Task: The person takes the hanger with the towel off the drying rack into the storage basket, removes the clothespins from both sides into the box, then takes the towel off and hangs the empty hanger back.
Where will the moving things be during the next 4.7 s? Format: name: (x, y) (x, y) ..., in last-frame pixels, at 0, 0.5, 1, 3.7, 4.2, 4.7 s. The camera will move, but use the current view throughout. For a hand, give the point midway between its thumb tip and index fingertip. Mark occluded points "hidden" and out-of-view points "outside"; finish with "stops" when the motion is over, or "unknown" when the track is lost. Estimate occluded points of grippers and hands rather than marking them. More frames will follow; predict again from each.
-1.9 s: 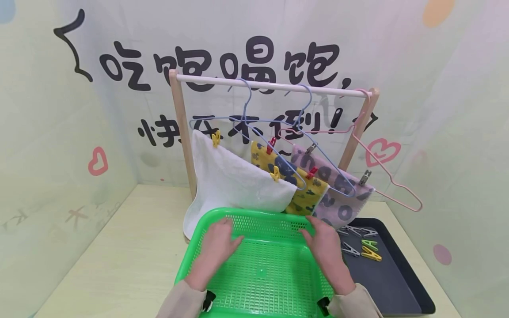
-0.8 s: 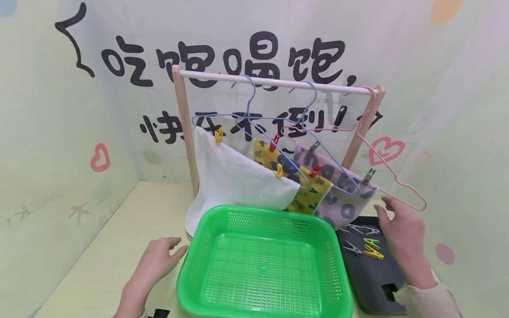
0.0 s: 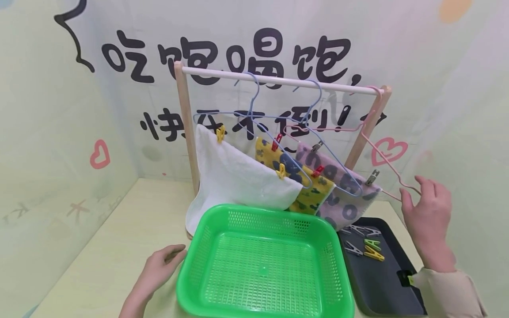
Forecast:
pink wire hanger: (360, 144) (360, 143) (360, 145) hidden hidden (429, 166)
pink towel with gray letters: (344, 193) (344, 192) (343, 192) hidden hidden (369, 235)
gray clothespin: (372, 178) (372, 179) (370, 180) hidden hidden (442, 229)
gray clothespin: (317, 146) (317, 146) (316, 146) hidden hidden (343, 182)
right hand: (403, 184) (394, 181) (390, 183) unknown

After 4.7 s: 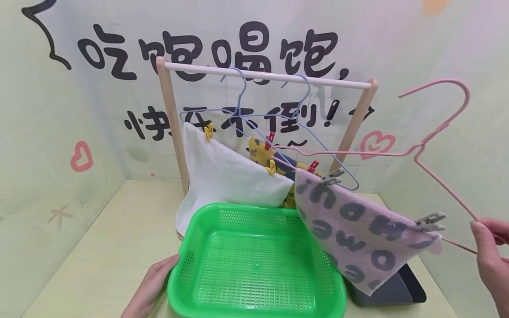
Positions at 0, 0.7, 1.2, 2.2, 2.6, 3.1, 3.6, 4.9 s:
pink wire hanger: (415, 161) (340, 157) (309, 165) (271, 213) (267, 221) (266, 222) (264, 225) (262, 231)
pink towel with gray letters: (358, 231) (288, 220) (270, 233) (252, 282) (250, 285) stops
gray clothespin: (429, 223) (359, 206) (334, 213) (305, 254) (301, 261) (300, 263) stops
gray clothespin: (332, 178) (271, 173) (245, 192) (227, 246) (226, 252) (226, 253) (225, 257) (224, 260)
left hand: (175, 255) (176, 255) (176, 255) (176, 256) (175, 253) (163, 248) (166, 253) (170, 253)
right hand: (467, 222) (386, 196) (356, 201) (317, 243) (313, 250) (310, 252) (308, 252) (292, 249)

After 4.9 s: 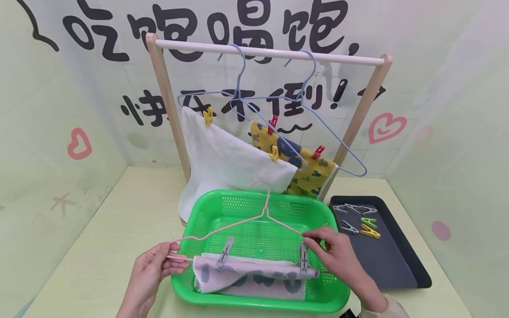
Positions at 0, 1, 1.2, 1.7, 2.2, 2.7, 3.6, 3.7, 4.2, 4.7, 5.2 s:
gray clothespin: (304, 256) (303, 253) (309, 245) (351, 227) (360, 237) (360, 248) (360, 253) stops
right hand: (295, 239) (296, 237) (304, 230) (348, 218) (353, 230) (348, 240) (348, 248) (347, 248) (349, 237) (332, 219) (288, 223)

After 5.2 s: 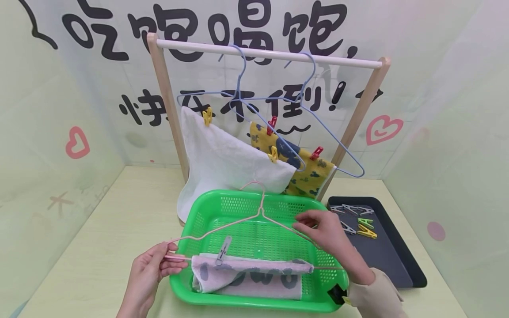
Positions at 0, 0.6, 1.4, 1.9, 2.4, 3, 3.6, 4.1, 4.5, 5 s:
gray clothespin: (224, 249) (225, 249) (224, 251) (224, 253) (224, 250) (266, 227) (310, 222) (350, 226) (365, 239) (373, 255)
right hand: (287, 223) (249, 233) (221, 242) (221, 242) (222, 237) (264, 219) (306, 217) (345, 221) (359, 235) (364, 246)

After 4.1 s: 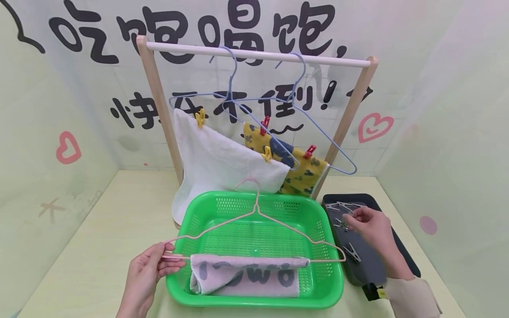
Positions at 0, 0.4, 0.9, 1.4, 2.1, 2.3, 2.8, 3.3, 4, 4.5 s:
pink wire hanger: (256, 216) (256, 214) (255, 214) (254, 213) (253, 210) (252, 208) (252, 206) (254, 205) (253, 206) (249, 204)
gray clothespin: (344, 223) (359, 235) (368, 251) (368, 253) (365, 249) stops
right hand: (339, 218) (354, 231) (359, 243) (357, 245) (352, 231) (344, 231) (299, 258) (290, 256) (288, 271) (291, 278)

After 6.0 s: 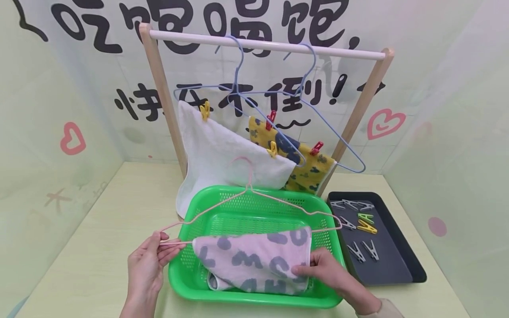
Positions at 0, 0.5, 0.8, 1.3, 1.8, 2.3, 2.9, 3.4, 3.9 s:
pink wire hanger: (250, 195) (245, 195) (248, 195) (238, 191) (244, 192) (247, 195) (251, 201) (258, 208) (270, 207)
pink towel with gray letters: (254, 261) (256, 260) (258, 260) (259, 252) (256, 264) stops
left hand: (157, 231) (155, 232) (156, 231) (148, 230) (153, 231) (153, 232) (155, 234) (162, 235) (166, 237)
right hand: (288, 271) (287, 254) (289, 251) (291, 283) (298, 232) (315, 220) (320, 224) (317, 234) (338, 235)

